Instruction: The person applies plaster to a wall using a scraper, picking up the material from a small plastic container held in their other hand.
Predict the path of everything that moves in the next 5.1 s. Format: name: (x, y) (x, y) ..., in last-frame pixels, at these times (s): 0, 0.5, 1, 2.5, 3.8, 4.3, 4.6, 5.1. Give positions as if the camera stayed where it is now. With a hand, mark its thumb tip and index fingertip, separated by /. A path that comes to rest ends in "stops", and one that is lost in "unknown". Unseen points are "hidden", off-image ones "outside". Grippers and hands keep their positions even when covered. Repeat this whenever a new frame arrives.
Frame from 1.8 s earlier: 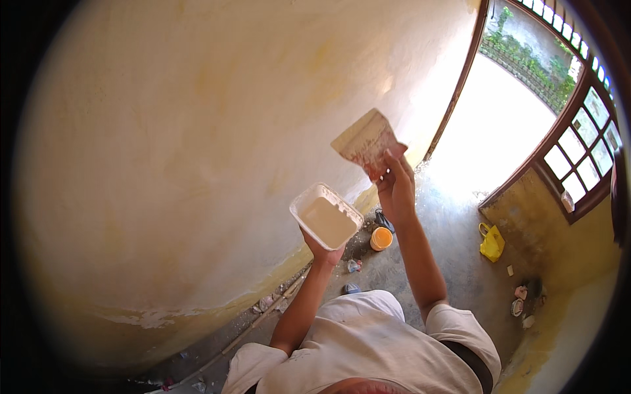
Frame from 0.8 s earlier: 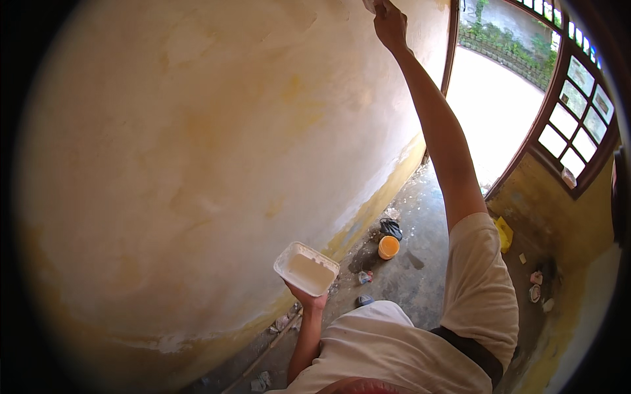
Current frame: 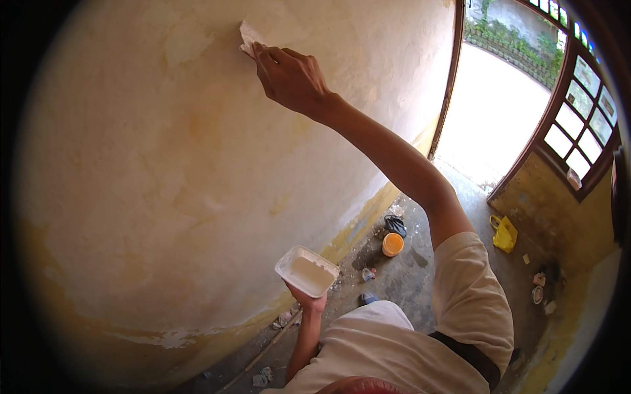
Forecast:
flat reddish plaster scraper: (251, 39) outside outside outside (197, 51) (203, 86) outside (260, 21)
left hand: (285, 274)/(296, 260) (282, 278)/(291, 262) (284, 276)/(295, 261) (281, 283)/(291, 266) (279, 284)/(289, 267) stops
right hand: (271, 56)/(267, 45) outside outside (261, 21)/(261, 9) (215, 67)/(202, 48) (237, 84)/(216, 73) outside (277, 31)/(259, 19)

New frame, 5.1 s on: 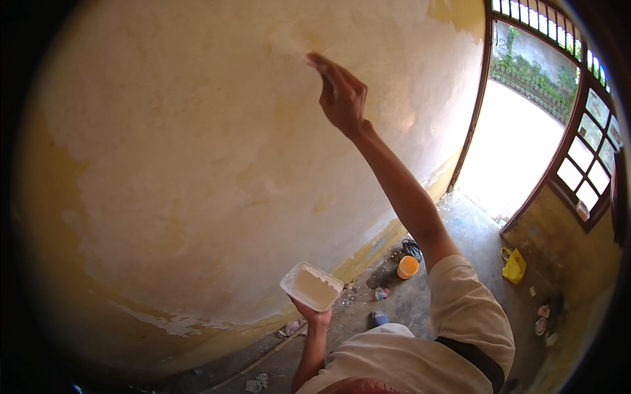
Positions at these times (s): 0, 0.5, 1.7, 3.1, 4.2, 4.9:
flat reddish plaster scraper: (312, 61) (293, 71) (251, 86) (244, 103) (226, 158) (318, 77)
right hand: (324, 71)/(312, 60) (304, 82)/(296, 67) (271, 101)/(254, 81) (276, 117)/(260, 94) (263, 153)/(238, 145) (323, 101)/(322, 81)

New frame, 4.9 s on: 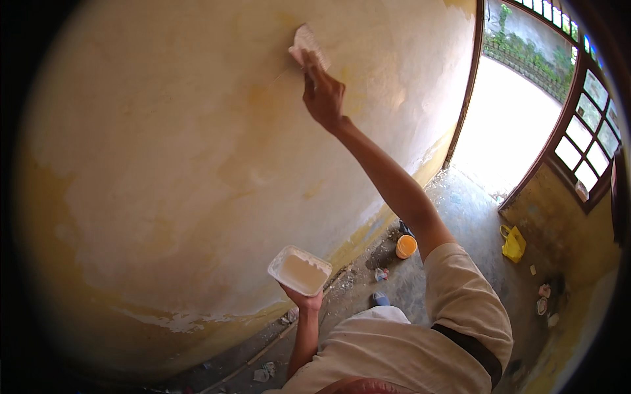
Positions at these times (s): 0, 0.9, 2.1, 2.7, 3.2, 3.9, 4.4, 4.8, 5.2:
flat reddish plaster scraper: (307, 47) (316, 77) (357, 44) (323, 47) (353, 87) (267, 89) (329, 113) (295, 154) (281, 118)
right hand: (312, 71)/(310, 51) (324, 87)/(316, 76) (351, 66)/(352, 49) (321, 77)/(319, 60) (359, 100)/(358, 92) (278, 107)/(266, 94) (330, 129)/(326, 116) (308, 156)/(303, 151) (285, 140)/(284, 126)

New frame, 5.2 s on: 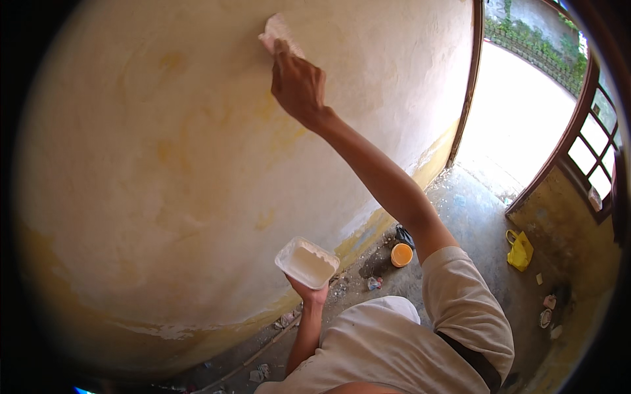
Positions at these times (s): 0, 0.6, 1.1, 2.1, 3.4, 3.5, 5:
flat reddish plaster scraper: (279, 36) (325, 267) (357, 235) (359, 18) outside outside (160, 11)
small rectangular plastic plaster container: (307, 263) (315, 269) (332, 248) (293, 288) (294, 289) (291, 291) (283, 298)
left hand: (285, 266)/(295, 251) (296, 269)/(312, 253) (317, 250)/(328, 230) (269, 290)/(282, 274) (268, 292)/(282, 276) (266, 294)/(279, 277) (252, 308)/(267, 281)
right hand: (282, 68)/(282, 49) (334, 263)/(340, 262) (366, 243)/(363, 226) (358, 17)/(360, 17) (355, 10)/outside (332, 3)/outside (179, 35)/(162, 8)

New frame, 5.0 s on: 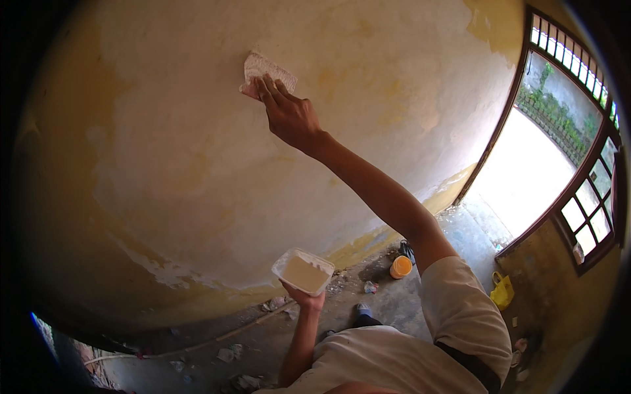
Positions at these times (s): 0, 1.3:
flat reddish plaster scraper: (266, 77) (278, 130)
right hand: (279, 101)/(269, 77) (291, 141)/(276, 125)

